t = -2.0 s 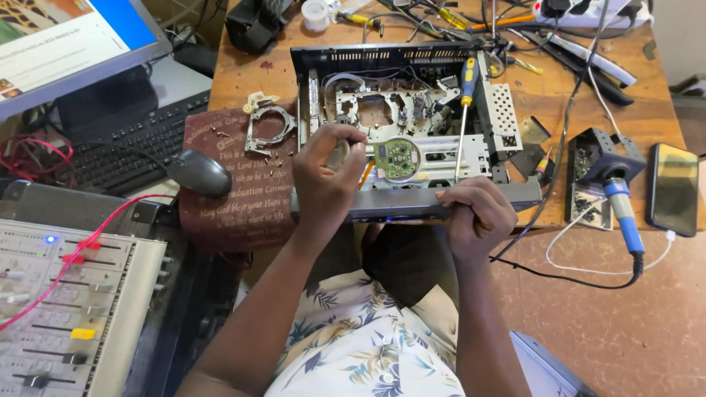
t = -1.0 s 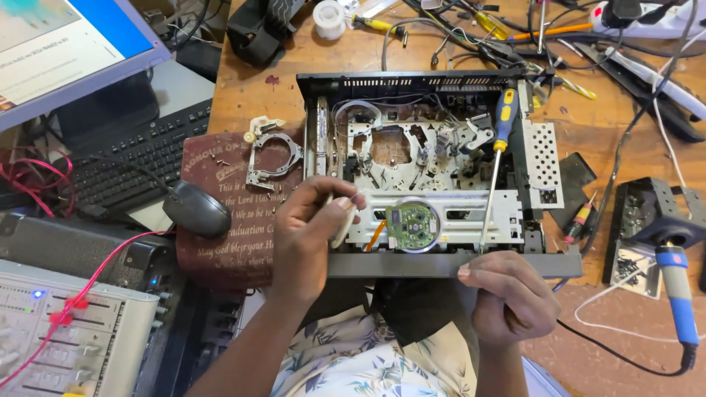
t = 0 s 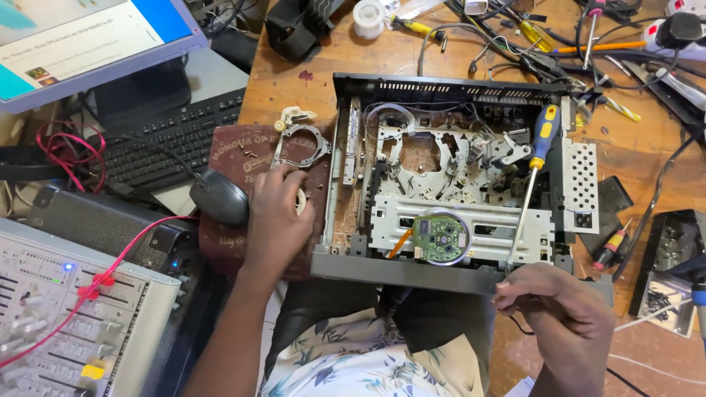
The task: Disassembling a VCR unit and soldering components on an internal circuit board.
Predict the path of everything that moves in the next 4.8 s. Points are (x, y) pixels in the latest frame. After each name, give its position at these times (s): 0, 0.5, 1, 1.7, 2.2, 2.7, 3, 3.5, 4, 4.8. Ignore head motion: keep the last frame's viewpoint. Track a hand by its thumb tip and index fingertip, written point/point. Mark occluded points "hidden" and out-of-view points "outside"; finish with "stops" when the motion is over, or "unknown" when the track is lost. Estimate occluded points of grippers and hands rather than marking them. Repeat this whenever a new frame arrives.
silver video head drum with green circuit board: (441, 238) (441, 238) (441, 238) (441, 238) (451, 236) (440, 232) (435, 231) (435, 228) (445, 227) (297, 140)
left hand: (308, 202)/(307, 175) (303, 192)/(303, 175) (354, 226)/(368, 212) (418, 249)/(418, 203) (455, 270)/(458, 198) (440, 266)/(440, 198) (445, 273)/(434, 203) (444, 267)/(433, 201) (434, 256)/(427, 187) (301, 155)/(287, 123)
right hand: (520, 301)/(502, 289) (523, 305)/(508, 289) (527, 308)/(510, 289) (532, 296)/(519, 285) (534, 302)/(521, 288) (539, 299)/(527, 286) (514, 278)/(504, 280) (436, 251)/(453, 218) (467, 250)/(486, 201) (456, 250)/(450, 229)

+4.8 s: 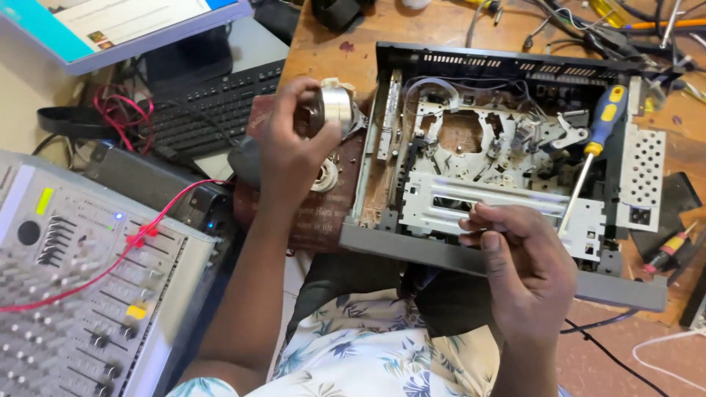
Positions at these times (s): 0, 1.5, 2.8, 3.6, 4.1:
silver video head drum with green circuit board: (333, 110) (343, 122) stops
blue and yellow screwdriver: (593, 148) (619, 146) (603, 9) (589, 26) (592, 30)
left hand: (335, 125)/(324, 92) (512, 120)/(520, 111) (529, 89)/(532, 97) (530, 87)/(520, 102) (532, 84)/(531, 97)
right hand: (489, 233)/(484, 211) (613, 158)/(641, 108) (582, 12)/(608, 6) outside outside

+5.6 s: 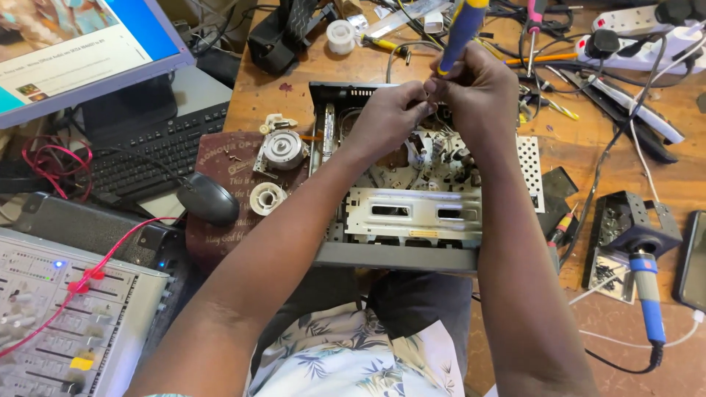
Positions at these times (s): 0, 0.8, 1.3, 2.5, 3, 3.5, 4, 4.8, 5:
blue and yellow screwdriver: (445, 71) (451, 59) (452, 62) (457, 64) (480, 62) (555, 157) (523, 146) (389, 158) (357, 159)
left hand: (431, 106)/(434, 107) (399, 127)/(414, 128) (398, 124)/(414, 129) (419, 119)/(417, 129) (413, 130)/(425, 129) (382, 106)/(394, 114) (245, 172)/(243, 180) (331, 225)/(338, 223) (325, 219)/(332, 202)
right hand: (425, 82)/(436, 70) (431, 76)/(434, 69) (426, 74)/(435, 67) (440, 69)/(437, 59) (458, 63)/(467, 53) (565, 155)/(545, 146) (499, 138)/(514, 113) (381, 154)/(393, 115) (353, 158)/(352, 126)

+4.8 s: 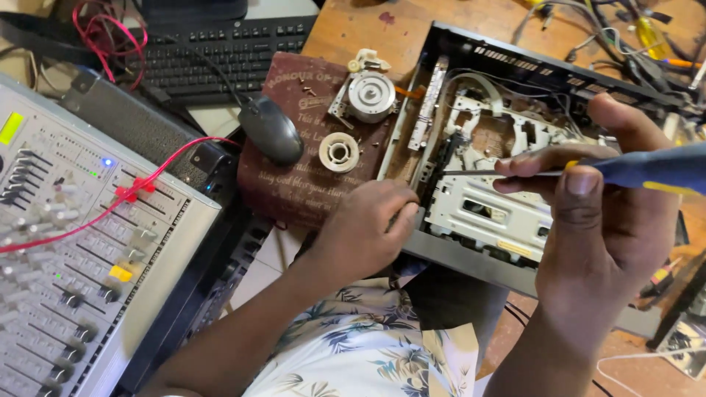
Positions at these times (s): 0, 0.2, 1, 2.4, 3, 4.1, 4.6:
blue and yellow screwdriver: (576, 171) (511, 153) (479, 144) (483, 146) (488, 161) (492, 156) (502, 166)
left hand: (414, 206)/(416, 204) (409, 198)/(420, 179) (435, 165)/(437, 164) (458, 168)/(461, 148) (463, 174)/(463, 156) (457, 167)/(455, 156) (411, 170)/(430, 174)
right hand: (581, 166)/(600, 109) (508, 150)/(521, 105) (465, 148)/(472, 105) (475, 144)/(513, 84) (487, 130)/(507, 121) (528, 138)/(526, 92) (515, 150)/(547, 138)

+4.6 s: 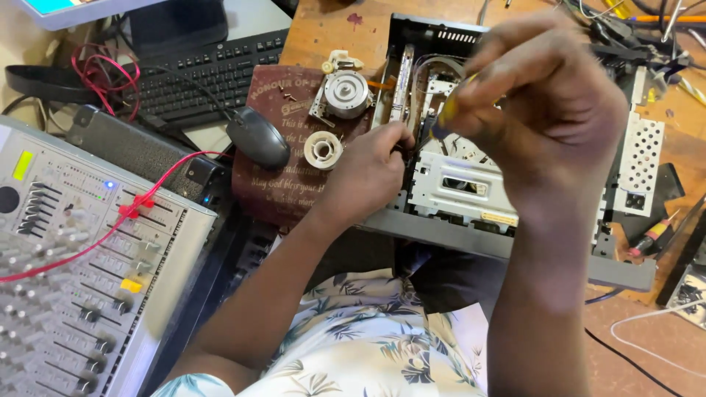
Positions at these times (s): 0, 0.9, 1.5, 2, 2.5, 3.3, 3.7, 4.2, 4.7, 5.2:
blue and yellow screwdriver: (441, 128) (432, 119) (435, 118) (435, 121) (434, 120) (672, 125) outside outside outside outside
left hand: (388, 156)/(407, 158) (399, 161)/(398, 150) (392, 160)/(391, 165) (397, 161)/(387, 168) (404, 164)/(397, 169) (362, 125)/(366, 131) (302, 122)/(296, 124) (404, 141)/(417, 128) (524, 231)/(535, 176) (527, 233)/(534, 181)
right hand: (448, 111)/(476, 96) (415, 132)/(419, 112) (420, 136)/(412, 126) (415, 138)/(414, 124) (417, 138)/(408, 133) (640, 125)/(623, 115) outside outside outside outside

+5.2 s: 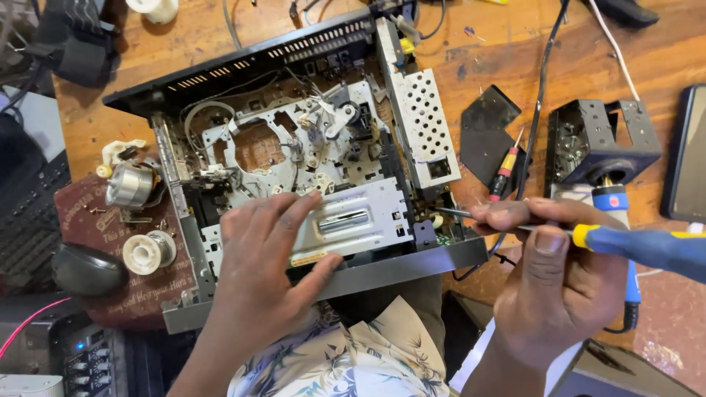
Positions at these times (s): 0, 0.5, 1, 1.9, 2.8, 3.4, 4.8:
blue and yellow screwdriver: (584, 236) (544, 225) (488, 202) (571, 236) (523, 211) (522, 212) (472, 224)
left hand: (338, 258)/(321, 199) (327, 230)/(319, 207) (320, 224)/(314, 196) (319, 217)/(316, 200) stops
right hand: (553, 228)/(544, 205) (516, 217)/(509, 192) (461, 193)/(462, 175) (547, 231)/(543, 205) (494, 197)/(498, 184) (494, 198)/(497, 187) (467, 251)/(484, 198)

